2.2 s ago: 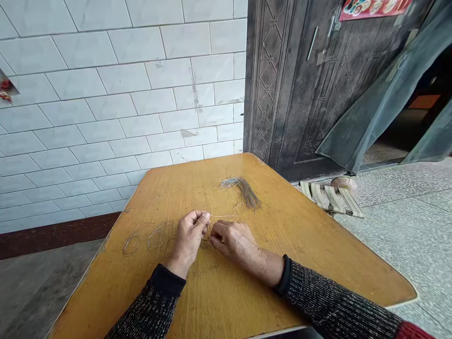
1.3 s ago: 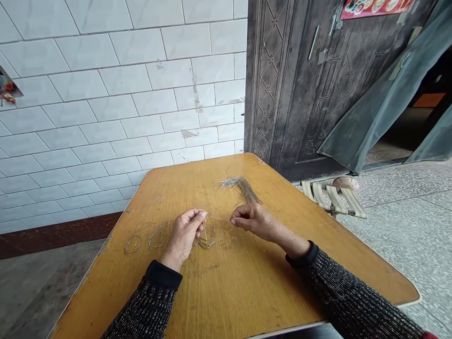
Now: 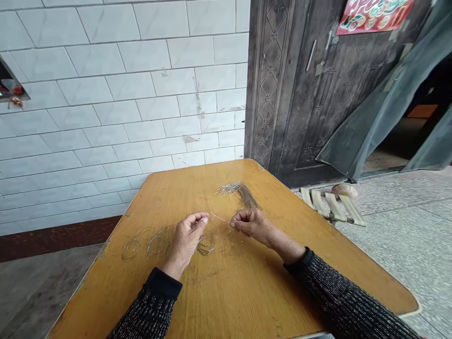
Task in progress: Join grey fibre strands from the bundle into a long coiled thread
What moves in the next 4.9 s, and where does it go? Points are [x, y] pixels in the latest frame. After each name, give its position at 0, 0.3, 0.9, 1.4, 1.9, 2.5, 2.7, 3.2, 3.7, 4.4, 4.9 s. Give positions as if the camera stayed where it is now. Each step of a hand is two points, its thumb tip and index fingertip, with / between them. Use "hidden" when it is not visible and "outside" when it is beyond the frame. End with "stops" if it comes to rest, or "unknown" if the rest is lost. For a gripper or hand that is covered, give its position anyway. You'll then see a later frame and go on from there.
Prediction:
thin grey fibre strand: [221, 218] [268, 188] [274, 189] stops
left hand: [207, 219]/[207, 217] [206, 220]/[207, 217] [213, 225]/[215, 225] [215, 227]/[217, 227] [215, 228]/[217, 229] [215, 228]/[218, 229] [215, 228]/[218, 230] [216, 229]/[219, 230] stops
right hand: [231, 224]/[235, 226] [267, 188]/[271, 193] [271, 195]/[269, 197] [248, 197]/[253, 206] [252, 202]/[250, 203] [255, 196]/[251, 195] [260, 190]/[255, 189] [252, 197]/[244, 197] [259, 197]/[252, 197] [246, 188]/[243, 189] [245, 177]/[243, 181]

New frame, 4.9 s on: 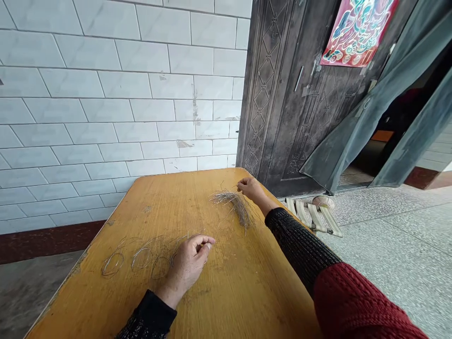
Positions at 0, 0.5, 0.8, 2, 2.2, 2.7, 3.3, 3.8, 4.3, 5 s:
thin grey fibre strand: [246, 202] [253, 207] [261, 211] [209, 236] [206, 235] [203, 232] [201, 230] [188, 220] [191, 215] [204, 222]
left hand: [210, 244]/[214, 246] [210, 244]/[214, 245] [209, 242]/[214, 243] [191, 226]/[186, 214] [195, 229]/[188, 219] [195, 228]/[189, 221] [204, 231]/[199, 230] [208, 232]/[205, 235] [206, 231]/[207, 232] [207, 234]/[211, 227]
right hand: [240, 187]/[238, 190] [246, 187]/[245, 190] [261, 180]/[260, 184] [210, 244]/[211, 235] [203, 245]/[201, 235] [213, 241]/[206, 234] [216, 239]/[210, 244] [222, 221]/[218, 221] [216, 228]/[210, 225] [219, 236]/[209, 232]

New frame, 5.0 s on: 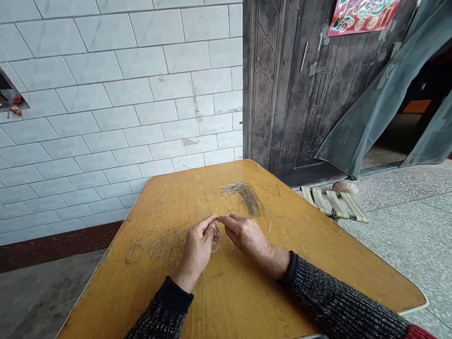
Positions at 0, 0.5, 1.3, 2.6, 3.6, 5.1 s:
thin grey fibre strand: [212, 213] [215, 207] [217, 217] [202, 208] [210, 206] [203, 206]
left hand: [215, 223]/[219, 217] [219, 227]/[225, 230] [222, 231]/[227, 243] [214, 226]/[215, 222] [219, 233]/[218, 228] [214, 224]/[214, 225]
right hand: [228, 225]/[218, 222] [226, 230]/[221, 227] [227, 228]/[226, 230] [222, 222]/[221, 227] [223, 217]/[223, 224] [224, 217]/[224, 224]

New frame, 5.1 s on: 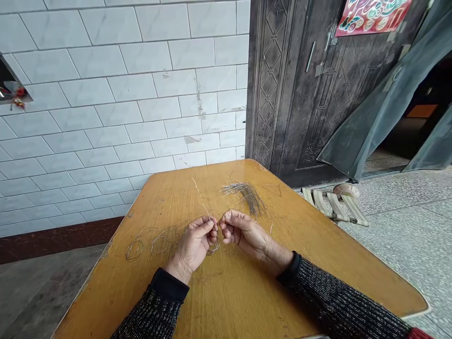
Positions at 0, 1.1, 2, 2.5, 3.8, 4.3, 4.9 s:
thin grey fibre strand: [205, 204] [215, 207] [207, 207] [220, 209] [236, 205] [236, 207] [233, 209]
left hand: [215, 223]/[215, 223] [223, 231]/[225, 232] [217, 226]/[215, 224] [222, 230]/[223, 233] [222, 235]/[221, 239] [223, 229]/[222, 235] [221, 224]/[222, 228]
right hand: [226, 215]/[226, 223] [230, 222]/[220, 224] [223, 223]/[223, 218] [230, 222]/[219, 220] [225, 226]/[220, 218] [225, 227]/[222, 221] [226, 218]/[228, 205]

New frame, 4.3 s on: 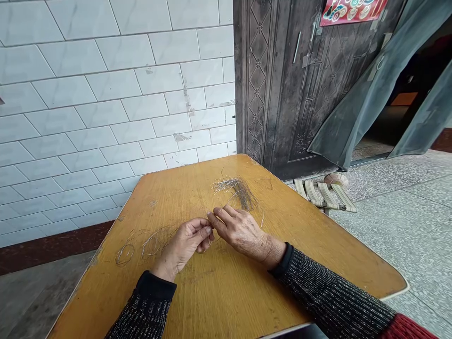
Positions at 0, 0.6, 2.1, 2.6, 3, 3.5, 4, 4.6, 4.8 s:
thin grey fibre strand: [225, 204] [222, 207] [220, 208] [221, 208] [219, 207] [211, 201] [209, 202] [204, 204] [207, 201]
left hand: [213, 228]/[213, 233] [210, 223]/[212, 226] [205, 219]/[208, 222] [208, 220]/[210, 224] [204, 218]/[205, 219] [199, 214]/[206, 214] [208, 220]/[209, 220] [207, 220]/[205, 221] [208, 222]/[206, 224]
right hand: [215, 226]/[213, 220] [216, 216]/[218, 203] [223, 217]/[213, 206] [226, 212]/[220, 208] [228, 203]/[233, 209] [212, 218]/[219, 228] [212, 215]/[221, 226] [213, 214]/[217, 225] [215, 213]/[220, 223]

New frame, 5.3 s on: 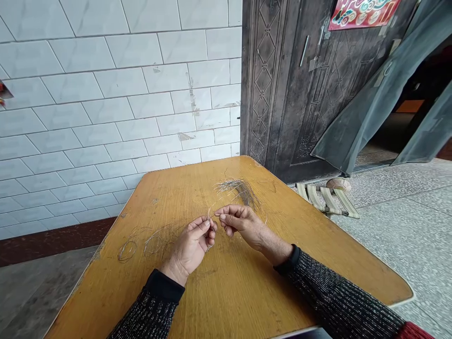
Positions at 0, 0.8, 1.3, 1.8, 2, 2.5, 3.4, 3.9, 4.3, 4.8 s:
thin grey fibre strand: [212, 204] [205, 204] [206, 203] [209, 196] [207, 202] [221, 210] [222, 204] [217, 209] [216, 215] [216, 214]
left hand: [213, 223]/[212, 225] [209, 219]/[207, 221] [208, 219]/[207, 221] [208, 220]/[208, 217] [209, 221]/[208, 219] [214, 222]/[210, 224] [213, 224]/[212, 225] [213, 225]/[211, 226] [215, 230]/[215, 231] [212, 225]/[210, 227]
right hand: [220, 216]/[216, 216] [216, 230]/[213, 209] [215, 229]/[217, 211] [216, 227]/[217, 208] [217, 227]/[216, 206] [220, 218]/[222, 219] [220, 214]/[224, 222] [223, 218]/[219, 203] [225, 218]/[213, 204] [223, 217]/[217, 207]

